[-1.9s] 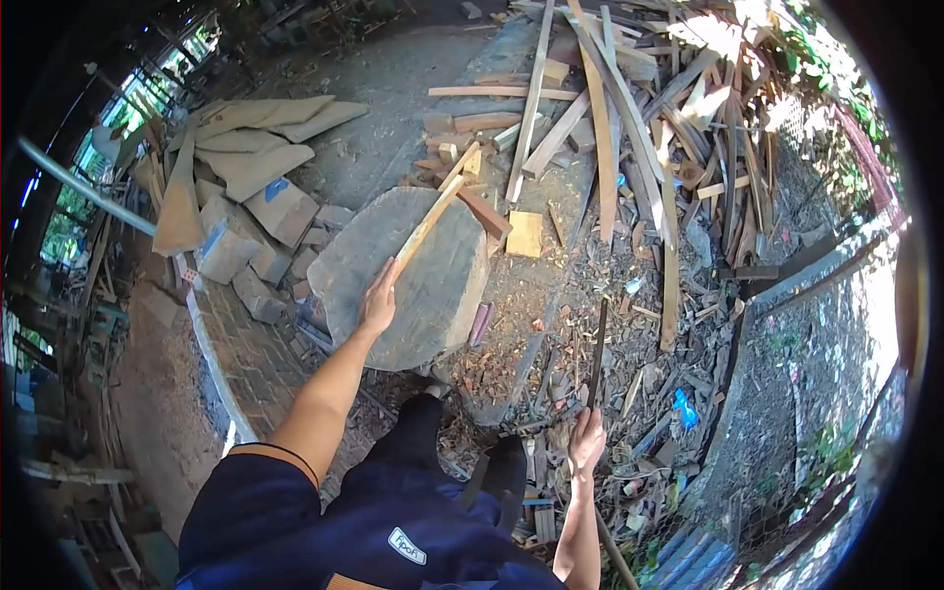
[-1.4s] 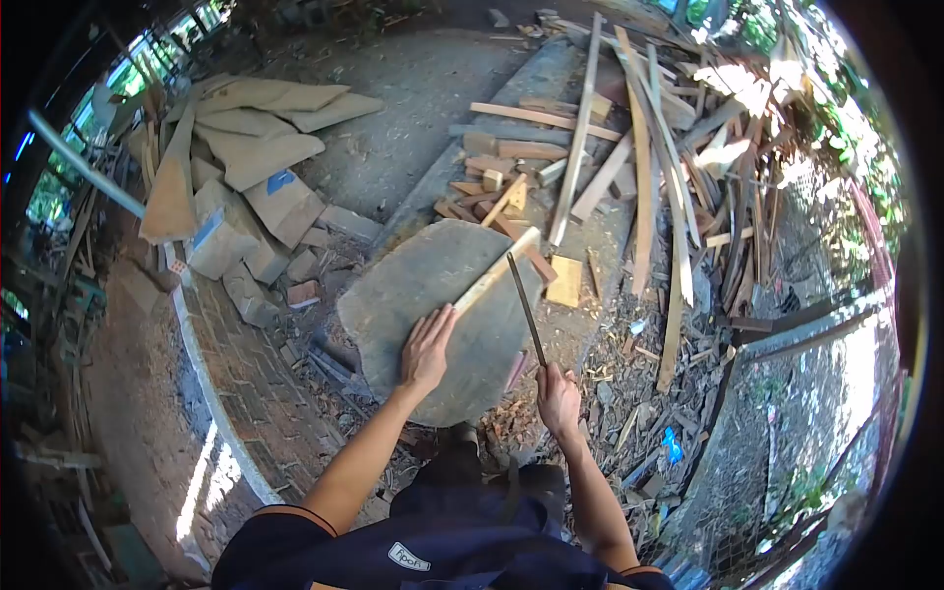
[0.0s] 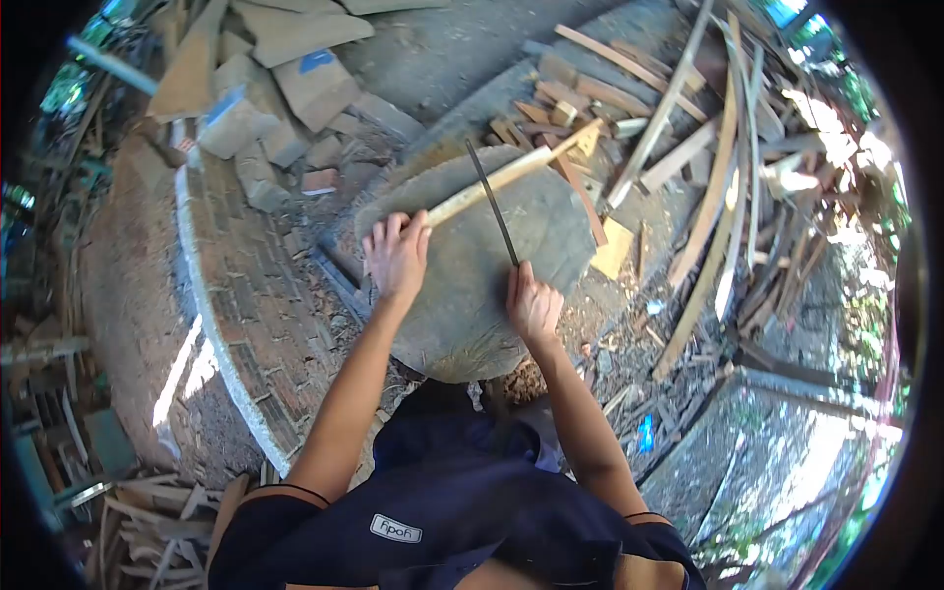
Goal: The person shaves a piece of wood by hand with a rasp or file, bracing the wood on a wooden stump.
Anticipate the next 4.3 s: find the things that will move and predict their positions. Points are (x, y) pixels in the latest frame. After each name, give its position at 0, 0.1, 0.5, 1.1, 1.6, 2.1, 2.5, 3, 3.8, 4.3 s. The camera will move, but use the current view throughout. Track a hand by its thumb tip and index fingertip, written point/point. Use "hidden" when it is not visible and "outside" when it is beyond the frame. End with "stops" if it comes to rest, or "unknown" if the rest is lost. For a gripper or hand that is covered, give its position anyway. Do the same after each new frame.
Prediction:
pale wooden stick: (465, 198) (462, 184) (477, 172) (475, 169) (456, 162) stops
long dark metal file blade: (494, 205) (500, 204) (511, 200) (512, 194) (492, 182) (474, 167) (461, 143) (460, 132) (462, 142) (474, 168)
left hand: (425, 231)/(422, 212) (428, 214)/(427, 194) (460, 179)/(462, 163) (473, 174)/(468, 165) (451, 157)/(446, 152) (458, 148)/(449, 173) stops
right hand: (517, 270)/(524, 281) (517, 267)/(524, 280) (520, 266)/(525, 278) (519, 259)/(526, 270) (506, 247)/(512, 257) (496, 225)/(504, 235) (481, 194)/(487, 199) (479, 194)/(484, 196) (479, 205)/(485, 207) (489, 229)/(496, 233)

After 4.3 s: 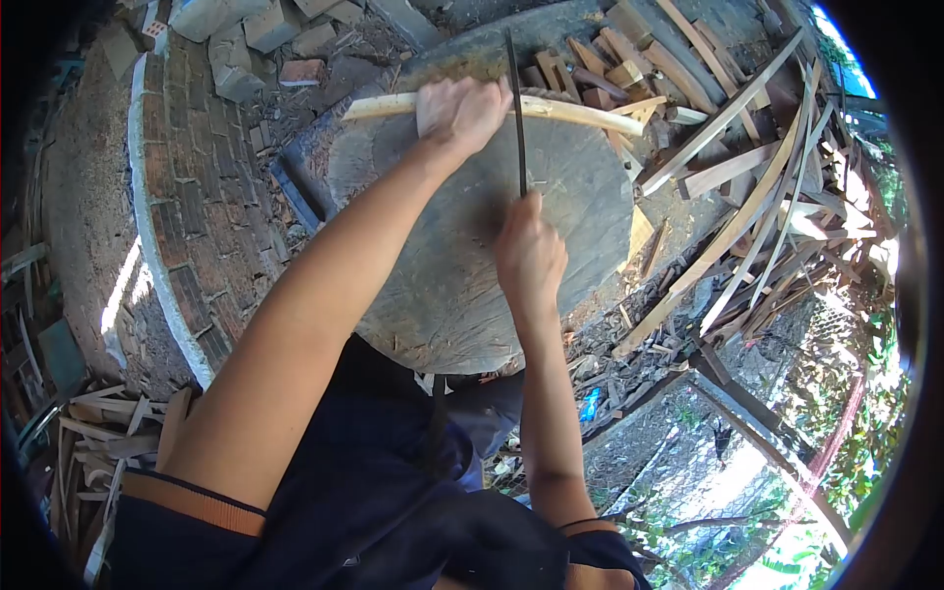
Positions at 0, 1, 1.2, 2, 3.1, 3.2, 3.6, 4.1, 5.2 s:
long dark metal file blade: (519, 114) (513, 68) (518, 107) (515, 92) (514, 56) (513, 78) (513, 68) (518, 110) (513, 65)
right hand: (518, 201)/(524, 207) (516, 155)/(524, 160) (517, 204)/(526, 205) (519, 182)/(527, 184) (516, 148)/(523, 146) (521, 164)/(526, 160) (519, 151)/(525, 150) (526, 202)/(530, 200) (514, 142)/(521, 146)

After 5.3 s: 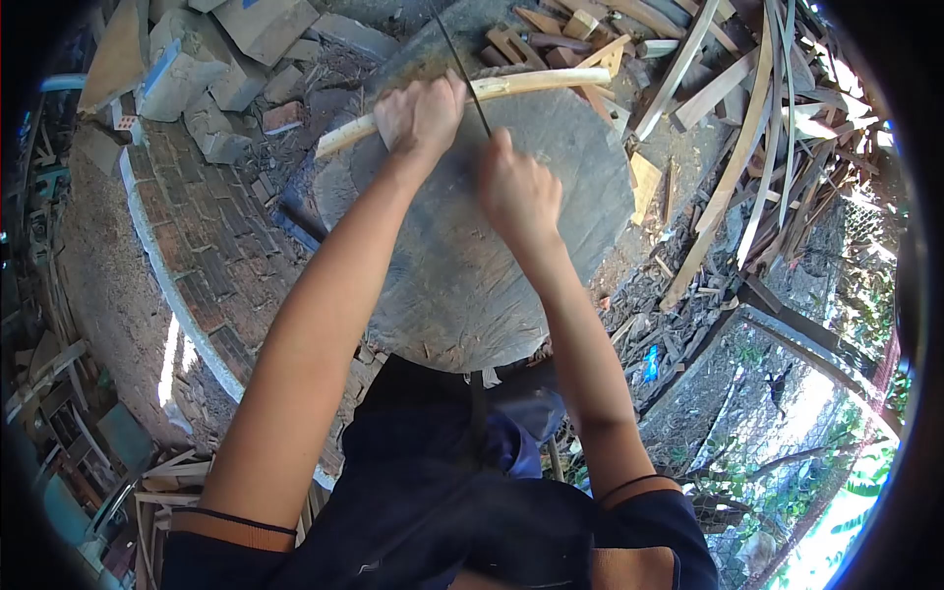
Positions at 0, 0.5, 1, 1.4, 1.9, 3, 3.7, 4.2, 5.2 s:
long dark metal file blade: (463, 74) (476, 101) (469, 84) (470, 87) (454, 56) (473, 93) (472, 90) (472, 94) (453, 50)
right hand: (494, 156)/(503, 156) (505, 187)/(511, 188) (498, 177)/(505, 176) (499, 175)/(507, 176) (482, 132)/(493, 134) (505, 188)/(510, 186) (501, 172)/(507, 166) (504, 191)/(510, 188) (486, 131)/(494, 128)

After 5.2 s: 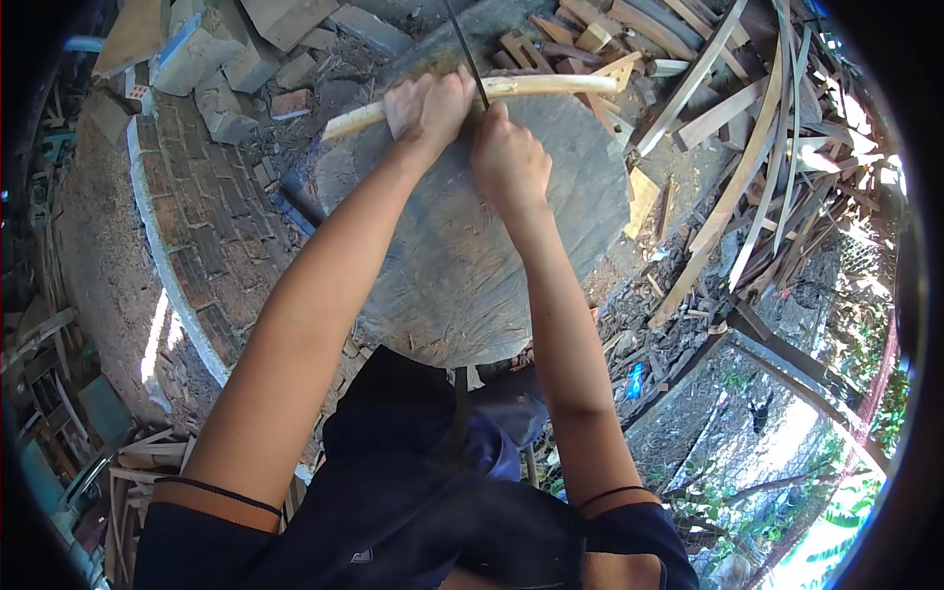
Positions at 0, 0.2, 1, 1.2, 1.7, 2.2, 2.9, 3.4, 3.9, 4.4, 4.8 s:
long dark metal file blade: (466, 49) (487, 104) (485, 101) (466, 53) (474, 71) (485, 98) (469, 56) (471, 64) (483, 90) stops
right hand: (490, 130)/(499, 128) (512, 201)/(519, 201) (508, 201)/(517, 198) (482, 121)/(494, 124) (495, 146)/(505, 149) (510, 191)/(515, 191) (487, 126)/(495, 124) (498, 150)/(506, 151) (506, 178)/(514, 177) (506, 185)/(510, 183) (503, 176)/(509, 176)

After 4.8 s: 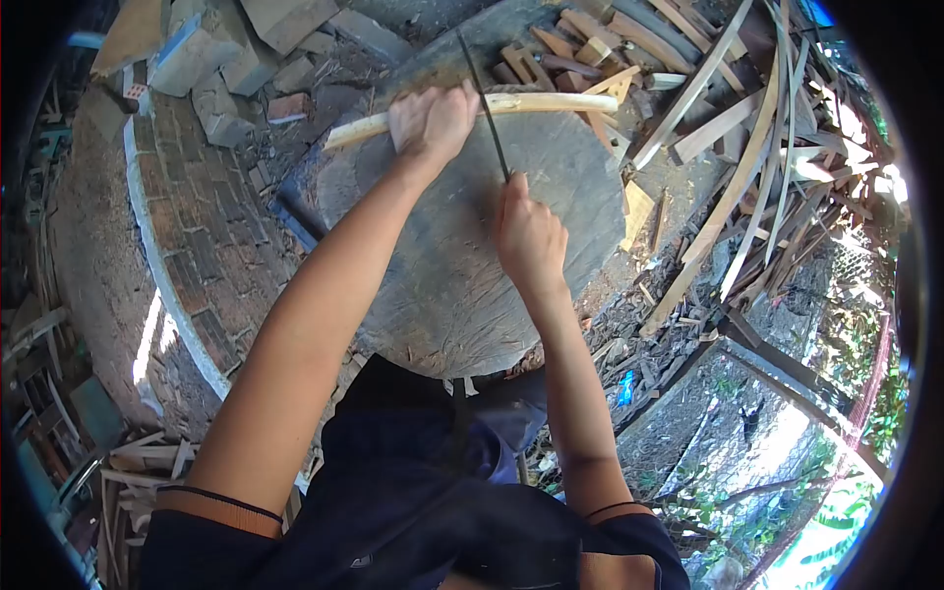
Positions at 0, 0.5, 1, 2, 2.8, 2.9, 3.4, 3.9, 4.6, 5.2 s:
long dark metal file blade: (487, 108) (483, 99) (468, 62) (478, 86) (479, 83) (483, 100) (475, 70) stops
right hand: (503, 192)/(509, 192) (510, 186)/(516, 188) (500, 155)/(501, 154) (506, 173)/(508, 173) (500, 165)/(504, 167) (504, 195)/(510, 198) (493, 138)/(495, 147) (492, 136)/(495, 146) (493, 139)/(499, 149) (496, 144)/(504, 147)

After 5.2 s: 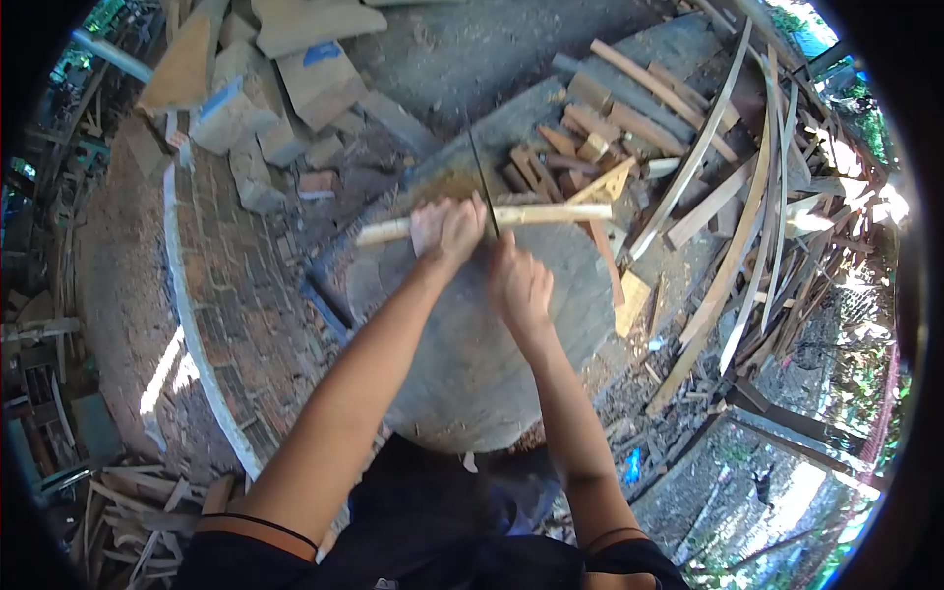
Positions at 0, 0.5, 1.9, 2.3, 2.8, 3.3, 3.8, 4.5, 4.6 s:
long dark metal file blade: (484, 181) (479, 169) (476, 180) (491, 222) (490, 217) (479, 183) (481, 182) (492, 221) (479, 177)
right hand: (499, 250)/(505, 252) (494, 241)/(504, 245) (498, 261)/(503, 264) (508, 307)/(515, 311) (507, 303)/(511, 303) (495, 249)/(503, 253) (498, 257)/(505, 258) (508, 305)/(515, 303) (494, 248)/(504, 252)

